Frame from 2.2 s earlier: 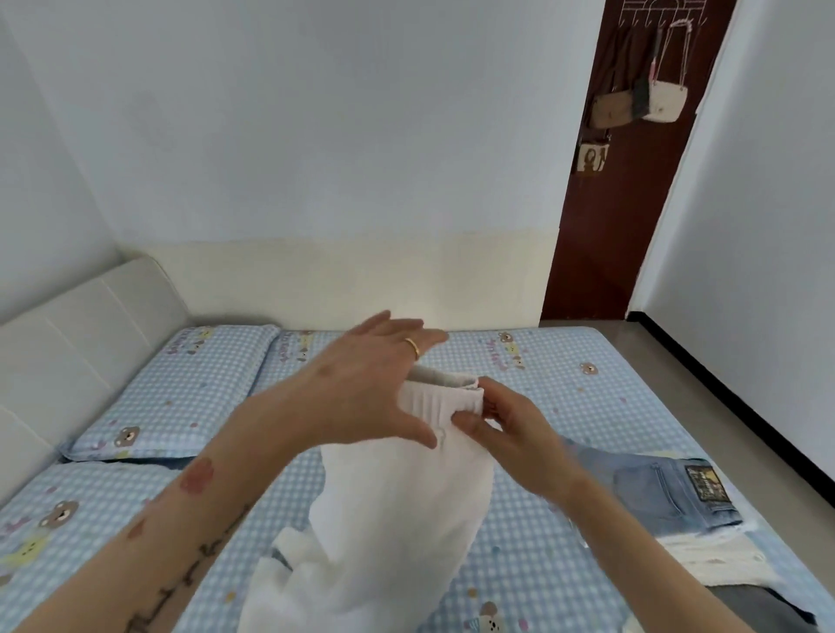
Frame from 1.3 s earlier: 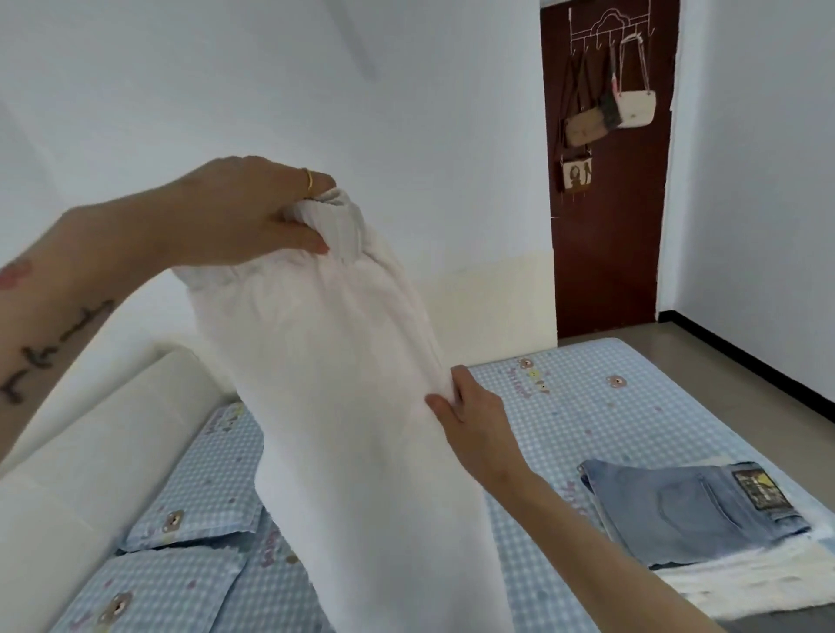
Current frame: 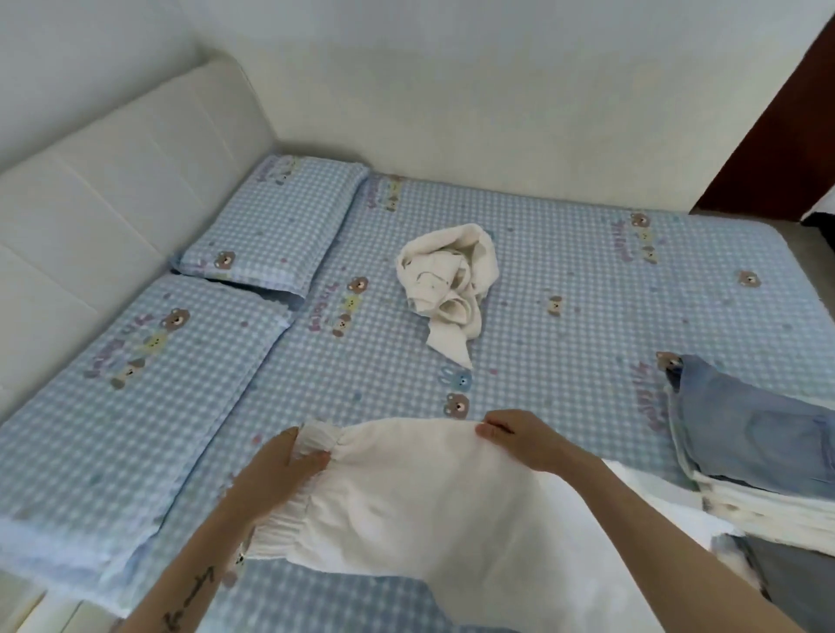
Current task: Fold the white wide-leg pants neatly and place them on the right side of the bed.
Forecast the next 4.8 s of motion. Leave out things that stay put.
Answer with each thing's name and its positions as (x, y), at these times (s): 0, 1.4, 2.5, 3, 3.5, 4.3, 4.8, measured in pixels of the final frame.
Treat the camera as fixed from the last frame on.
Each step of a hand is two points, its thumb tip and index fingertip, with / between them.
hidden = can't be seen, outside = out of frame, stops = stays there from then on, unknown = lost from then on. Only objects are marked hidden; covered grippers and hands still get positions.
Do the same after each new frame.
white wide-leg pants with elastic waistband: (522, 535) (398, 548) (422, 514) (422, 501) (436, 506) (447, 517) (444, 533)
left hand: (329, 454)/(328, 447) (351, 476)/(348, 456) (567, 438)/(583, 435) (584, 444)/(586, 443) (591, 447)/(576, 448) (598, 442)/(591, 446) (618, 429)/(634, 426)
right hand: (478, 426)/(501, 443) (429, 475)/(438, 455) (635, 563)/(632, 565) (596, 560)/(610, 556) (615, 575)/(640, 592) (640, 594)/(648, 599) (581, 512)/(587, 496)

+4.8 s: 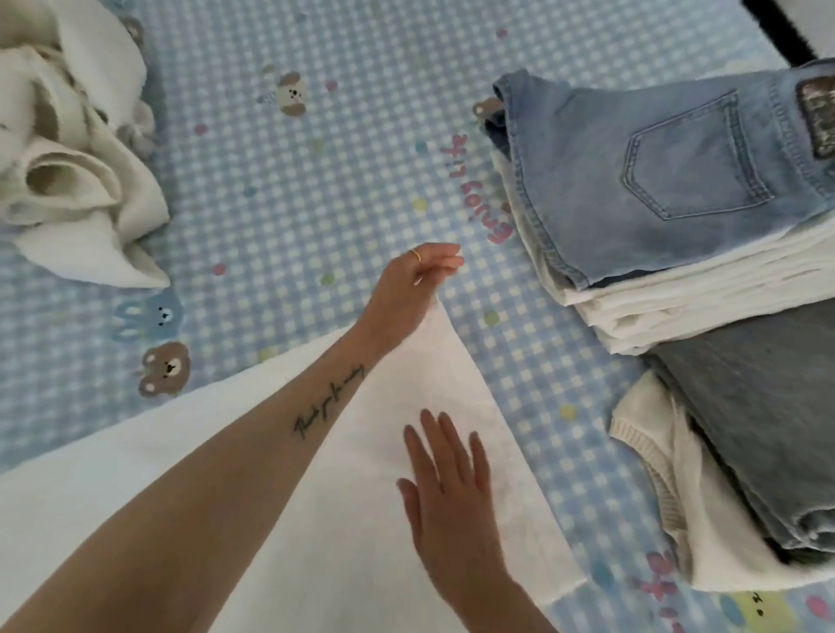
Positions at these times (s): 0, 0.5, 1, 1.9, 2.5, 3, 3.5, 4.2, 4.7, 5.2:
white wide-leg pants with elastic waistband: (326, 522) (326, 522) (326, 522) (264, 499) (382, 483) (389, 488) (391, 481) (308, 496) (338, 486) (251, 551)
left hand: (435, 274)/(458, 256) (180, 533)/(156, 498) outside outside outside outside outside (347, 360)/(333, 312) (364, 314)/(372, 309) outside
right hand: (407, 469)/(415, 425) (440, 338)/(461, 304) outside/(2, 568) outside (155, 552)/(161, 522) (229, 542)/(222, 521) (138, 553)/(159, 490) (462, 470)/(507, 444) (476, 515)/(493, 467) outside

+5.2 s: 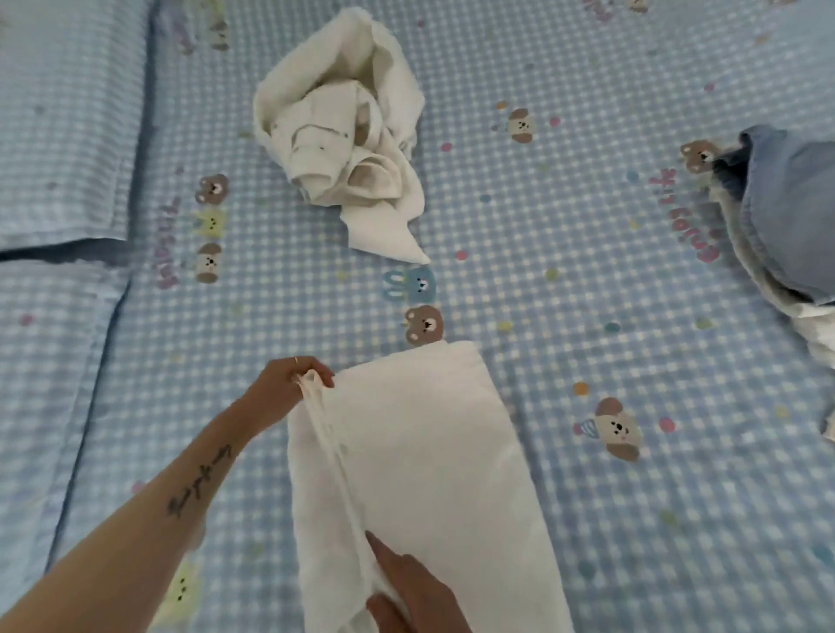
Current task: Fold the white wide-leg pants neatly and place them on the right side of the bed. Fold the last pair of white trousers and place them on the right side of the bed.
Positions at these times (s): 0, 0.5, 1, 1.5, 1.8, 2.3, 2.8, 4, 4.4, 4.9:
white wide-leg pants with elastic waistband: (424, 496) (406, 506) (433, 482) (459, 474) (457, 477) (553, 429) outside outside outside outside
left hand: (308, 392)/(329, 388) (282, 393)/(292, 377) (358, 569)/(318, 551) (323, 411)/(291, 376) (386, 511)/(312, 512) (441, 438)/(412, 418) outside (634, 349)/(598, 320) (379, 344)/(366, 331) (294, 290)/(286, 273)
right hand: (371, 585)/(382, 507) (305, 600)/(321, 525) (407, 391)/(406, 339) (541, 445)/(551, 448) (506, 408)/(528, 394) (666, 367)/(684, 358) outside (818, 254)/(822, 220) (440, 254)/(442, 233) (322, 172)/(325, 154)

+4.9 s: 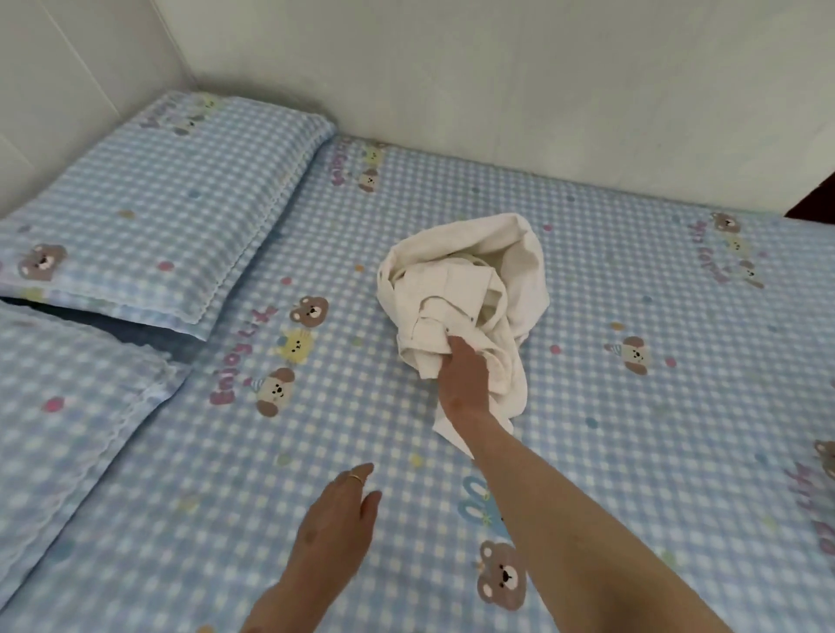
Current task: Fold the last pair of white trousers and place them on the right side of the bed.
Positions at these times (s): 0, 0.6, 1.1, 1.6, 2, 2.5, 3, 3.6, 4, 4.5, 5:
off-white trousers with metal button: (463, 307) (464, 494) outside hidden hidden hidden hidden hidden hidden hidden hidden
left hand: (373, 484)/(368, 454) outside unknown
right hand: (445, 354)/(451, 334) outside unknown

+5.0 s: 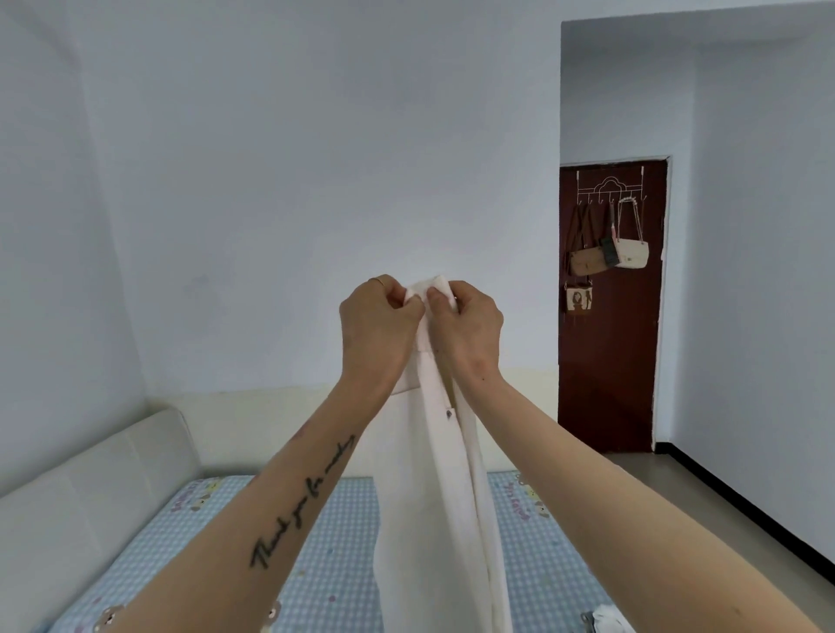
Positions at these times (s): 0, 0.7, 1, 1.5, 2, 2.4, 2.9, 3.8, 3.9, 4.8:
off-white trousers with metal button: (437, 509) (447, 537) (498, 541) (692, 566) outside outside outside outside outside outside
left hand: (408, 298)/(409, 310) (429, 326)/(406, 324) (512, 288)/(477, 288) (638, 193)/(602, 229) (319, 588)/(315, 625) outside outside outside outside outside
right hand: (439, 291)/(433, 312) (444, 345)/(449, 335) (551, 332)/(528, 339) (684, 262)/(657, 301) (385, 584)/(399, 615) outside outside outside outside outside

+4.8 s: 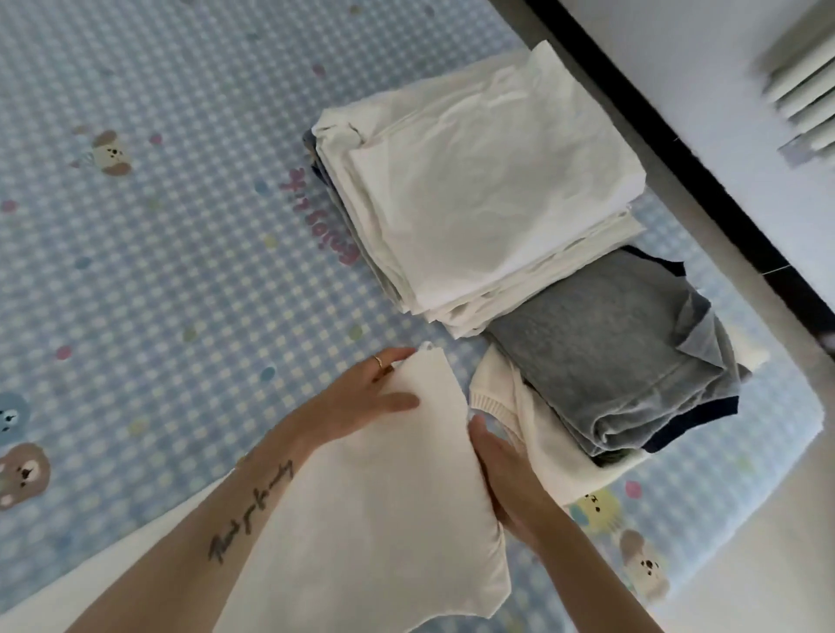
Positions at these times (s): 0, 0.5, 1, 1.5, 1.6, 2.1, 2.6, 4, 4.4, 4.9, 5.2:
off-white trousers with metal button: (359, 529) (305, 556) (290, 566) (363, 513) (386, 493) (342, 522) outside outside outside (236, 623) (224, 631)
left hand: (420, 398)/(426, 358) (284, 509)/(271, 499) (282, 501)/(274, 488) (415, 355)/(407, 365) (431, 346)/(421, 344) (364, 410)/(354, 381) outside outside outside outside outside
right hand: (465, 415)/(432, 445) (430, 456)/(444, 435) (521, 457)/(527, 455) (468, 466)/(480, 482) (504, 439)/(507, 437) (489, 450)/(503, 426) outside/(114, 589) outside outside (234, 596)/(242, 580) outside/(161, 584)

